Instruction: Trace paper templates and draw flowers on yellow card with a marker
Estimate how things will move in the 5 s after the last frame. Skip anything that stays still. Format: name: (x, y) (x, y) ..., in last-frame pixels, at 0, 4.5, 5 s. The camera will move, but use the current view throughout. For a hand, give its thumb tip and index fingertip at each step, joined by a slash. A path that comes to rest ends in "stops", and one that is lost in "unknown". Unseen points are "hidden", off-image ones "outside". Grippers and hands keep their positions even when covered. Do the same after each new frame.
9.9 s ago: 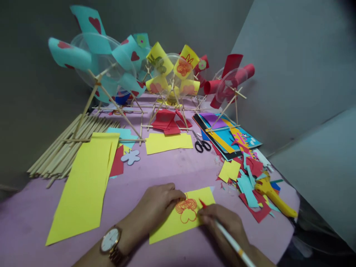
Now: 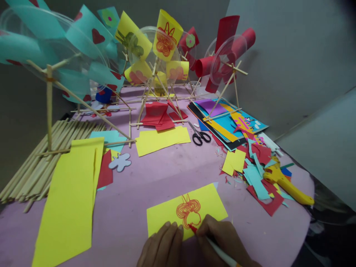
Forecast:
white marker with red tip: (219, 252) (226, 249) (234, 233)
right hand: (201, 236)/(199, 245) (205, 230)/(206, 237) (217, 213)/(210, 214)

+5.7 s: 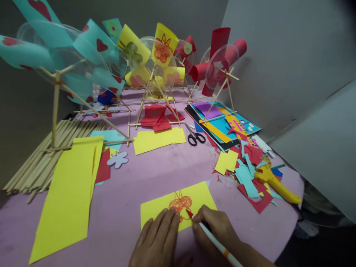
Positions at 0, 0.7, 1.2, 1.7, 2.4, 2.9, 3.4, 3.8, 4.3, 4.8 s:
white marker with red tip: (215, 242) (213, 244) (212, 245) (213, 244) (216, 244) (222, 242) (224, 245) (225, 248) (222, 250) (219, 250)
left hand: (181, 248)/(178, 218) (176, 250)/(183, 225) (176, 253)/(184, 226) (177, 253)/(183, 226) (176, 252)/(182, 227) (179, 253)/(183, 229) (179, 251)/(183, 228) (180, 251)/(184, 228) (179, 251)/(184, 227) (179, 251)/(185, 225)
right hand: (198, 222)/(194, 228) (192, 224)/(192, 231) (189, 226)/(190, 228) (194, 225)/(193, 228) (198, 224)/(197, 227) (202, 226)/(201, 229) (202, 228)/(202, 232) (200, 228)/(201, 235) (200, 231)/(198, 236) (194, 233)/(196, 237)

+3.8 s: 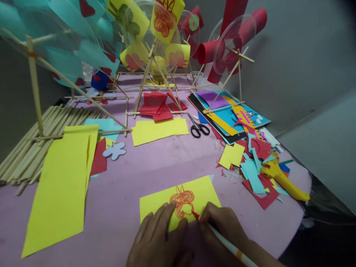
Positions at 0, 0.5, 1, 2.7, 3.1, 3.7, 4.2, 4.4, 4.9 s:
white marker with red tip: (226, 243) (224, 245) (221, 244) (221, 240) (223, 243) (224, 246) (221, 246) stops
right hand: (201, 221)/(202, 228) (201, 224)/(199, 230) (195, 227)/(197, 231) (200, 222)/(197, 223) (201, 223)/(199, 225) (200, 225)/(200, 229) stops

